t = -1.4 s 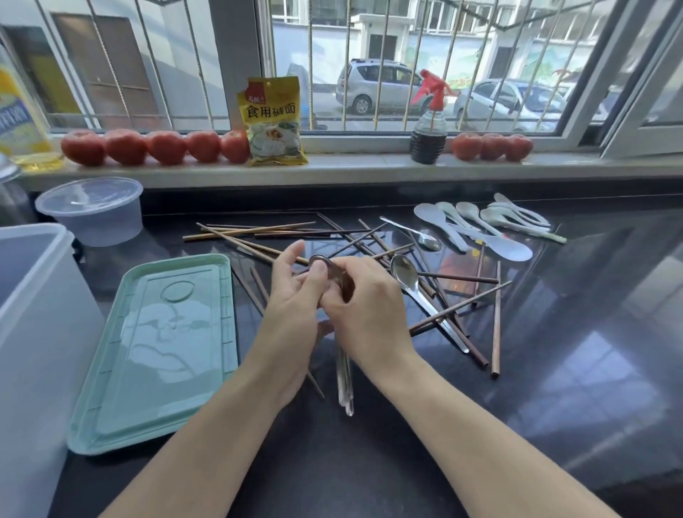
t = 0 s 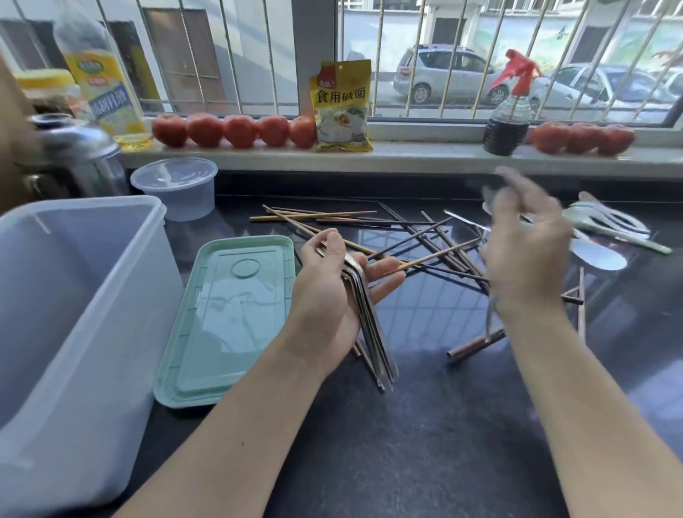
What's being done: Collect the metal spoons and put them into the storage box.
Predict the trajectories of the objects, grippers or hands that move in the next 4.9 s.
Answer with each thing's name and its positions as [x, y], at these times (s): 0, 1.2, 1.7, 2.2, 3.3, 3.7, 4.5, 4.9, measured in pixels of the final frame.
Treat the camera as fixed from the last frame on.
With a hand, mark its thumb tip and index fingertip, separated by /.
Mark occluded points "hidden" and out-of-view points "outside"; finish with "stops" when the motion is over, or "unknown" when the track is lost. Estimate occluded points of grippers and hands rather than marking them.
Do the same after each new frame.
bunch of metal spoons: [365, 310] [351, 293] [351, 292] [350, 293] [381, 310] [367, 316] [309, 306] [318, 291]
long metal spoon: [493, 288] [410, 311] [415, 309] [412, 310] [392, 299] hidden hidden hidden
left hand: [337, 234]/[346, 231] [311, 232]/[316, 228] [336, 237]/[315, 218] [331, 237]/[314, 218] [377, 251]/[372, 232] [351, 238]/[352, 235] [268, 213]/[291, 235] [254, 217]/[288, 221]
right hand: [510, 186]/[500, 165] [362, 287]/[374, 310] [370, 282]/[377, 302] [369, 282]/[378, 302] [381, 237]/[385, 213] [348, 238]/[329, 260] [357, 298]/[365, 264] [354, 277]/[356, 273]

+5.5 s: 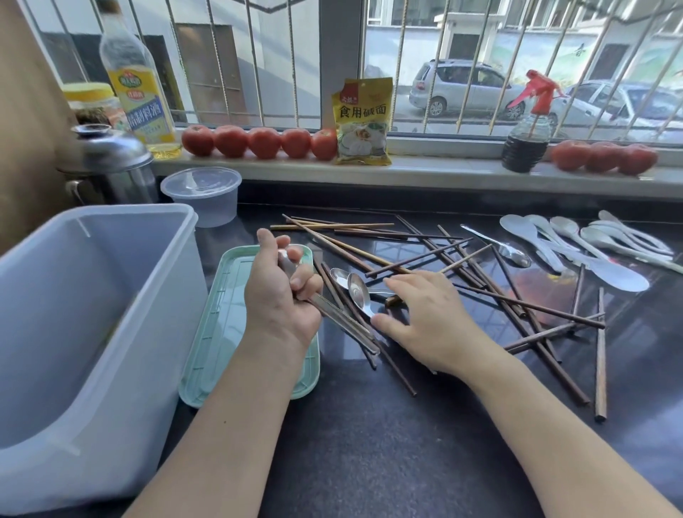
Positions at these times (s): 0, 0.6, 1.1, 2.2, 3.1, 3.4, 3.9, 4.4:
bunch of metal spoons: [322, 303] [316, 301] [367, 321] [336, 301] [350, 305] [361, 327] [353, 337] [360, 342]
pair of metal spoons: [368, 302] [367, 299] [423, 250] [389, 267] [360, 304] hidden hidden hidden
small metal spoon: [499, 246] [499, 246] [499, 246] [499, 246] [499, 246] [499, 246] [491, 238] [501, 214]
left hand: [267, 230]/[291, 242] [296, 229]/[291, 243] [380, 229]/[377, 224] [324, 219]/[336, 218] [303, 228]/[341, 236] [337, 242]/[353, 249] [336, 236]/[364, 260] [334, 237]/[358, 262]
right hand: [373, 312]/[384, 278] [382, 312]/[377, 313] [413, 255]/[399, 245] [398, 286]/[378, 258] [362, 325]/[333, 291] [382, 283]/[377, 312] [520, 260]/[521, 254] [516, 225]/[515, 211]

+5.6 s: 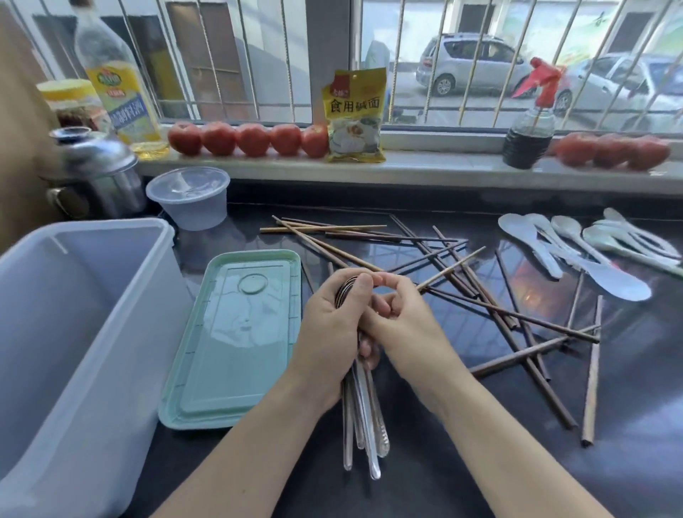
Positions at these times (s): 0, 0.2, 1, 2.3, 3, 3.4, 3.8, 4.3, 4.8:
bunch of metal spoons: [359, 374] [333, 362] outside outside outside outside outside outside outside
small metal spoon: hidden hidden outside [50, 356] [111, 383] [120, 360] [157, 378] outside outside
left hand: [367, 275]/[381, 283] [302, 252]/[323, 265] outside outside outside outside outside outside outside
right hand: [351, 297]/[362, 280] [333, 300]/[321, 302] outside [83, 306]/[63, 313] [73, 337]/[113, 328] [110, 300]/[114, 302] [160, 352]/[183, 336] outside outside

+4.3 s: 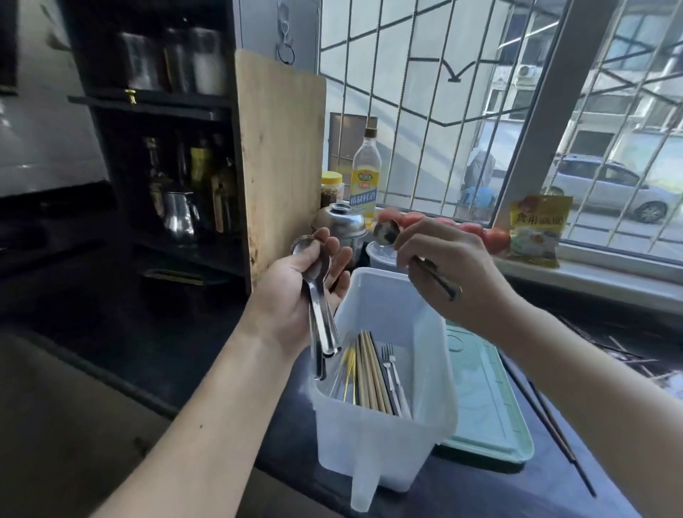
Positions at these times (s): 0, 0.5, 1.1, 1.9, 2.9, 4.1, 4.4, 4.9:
bunch of metal spoons: [319, 301] [337, 313] [333, 224] [368, 302] [351, 313] [345, 312] [343, 313] [352, 314]
small metal spoon: [418, 260] [369, 294] hidden hidden hidden hidden hidden hidden
metal spoon: hidden hidden hidden hidden [394, 372] [398, 375] [399, 378] [409, 378]
left hand: [321, 249]/[333, 237] [306, 232]/[339, 246] [354, 191]/[335, 189] [401, 264]/[411, 254] [364, 287]/[363, 281] [350, 277]/[344, 272] [350, 277]/[345, 271] [364, 283]/[364, 272]
right hand: [414, 259]/[403, 265] [342, 282]/[327, 282] [354, 273]/[346, 260] [365, 239]/[367, 252] [374, 323]/[383, 328] [372, 332]/[397, 341] [396, 355]/[408, 350] [383, 281]/[380, 286]

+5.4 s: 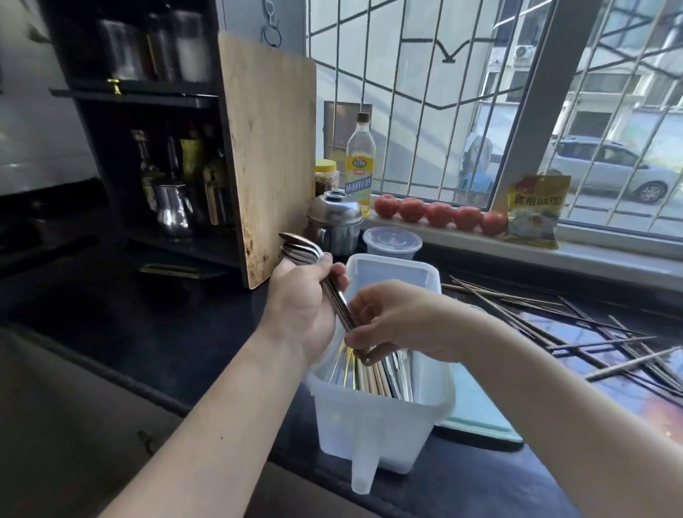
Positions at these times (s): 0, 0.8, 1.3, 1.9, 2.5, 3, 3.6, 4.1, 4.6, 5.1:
bunch of metal spoons: [333, 294] [319, 277] [291, 274] [288, 298] [345, 321] [349, 315] [346, 314] [340, 308] [350, 307] [333, 309]
slim metal spoon: hidden [341, 279] [353, 279] [404, 312] hidden hidden hidden hidden hidden hidden
metal spoon: hidden hidden hidden hidden hidden hidden [373, 306] [364, 296] [435, 248] [395, 317]
left hand: [332, 259]/[328, 249] [316, 250]/[317, 238] [267, 236]/[259, 238] [280, 221]/[285, 242] [371, 263]/[352, 269] [370, 261]/[373, 261] [365, 252]/[393, 256] [352, 249]/[373, 242] [353, 254]/[368, 253] [324, 247]/[330, 256]
right hand: [349, 342]/[349, 335] [371, 310]/[369, 303] [395, 294]/[392, 297] [410, 282]/[408, 291] [404, 246]/[401, 259] [366, 246]/[362, 245] [388, 238]/[375, 235] [388, 232]/[369, 253] [433, 184]/[428, 192] [352, 269]/[375, 279]

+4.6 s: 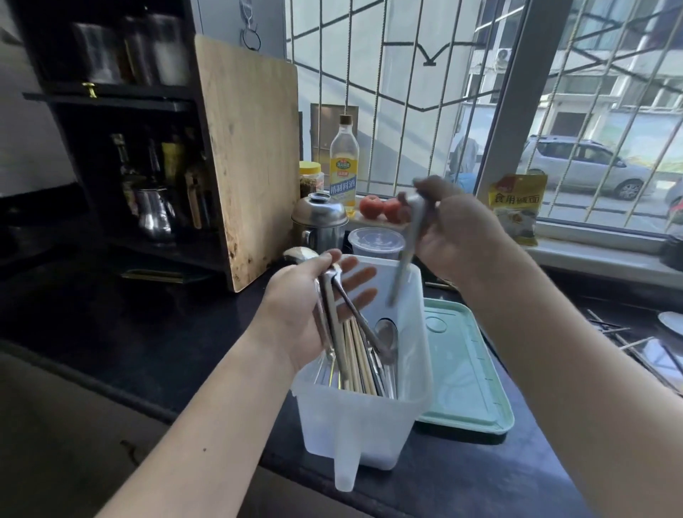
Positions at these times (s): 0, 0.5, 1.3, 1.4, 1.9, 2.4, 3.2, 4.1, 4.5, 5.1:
bunch of metal spoons: [331, 308] [314, 310] [331, 297] [335, 294] [336, 291] [299, 281] [320, 300] [319, 302] [319, 304] [347, 291]
metal spoon: [407, 248] [373, 317] [378, 355] [378, 355] [378, 355] [378, 355] hidden hidden hidden hidden
metal spoon: hidden hidden hidden hidden [352, 275] [395, 278] [378, 358] hidden hidden hidden
left hand: [332, 256]/[347, 254] [303, 249]/[309, 258] [325, 237]/[362, 263] [339, 232]/[371, 266] [345, 247]/[365, 259] [285, 242]/[299, 233] [320, 248]/[325, 262] [309, 246]/[328, 259] [312, 243]/[332, 263] [362, 249]/[367, 274]
right hand: [409, 185]/[405, 193] [334, 270]/[357, 280] [352, 209]/[353, 240] [327, 219]/[332, 247] [365, 223]/[358, 229] [391, 217]/[388, 218] [389, 281]/[389, 289] [371, 301]/[369, 310] [383, 293]/[376, 291] [373, 200]/[365, 205]

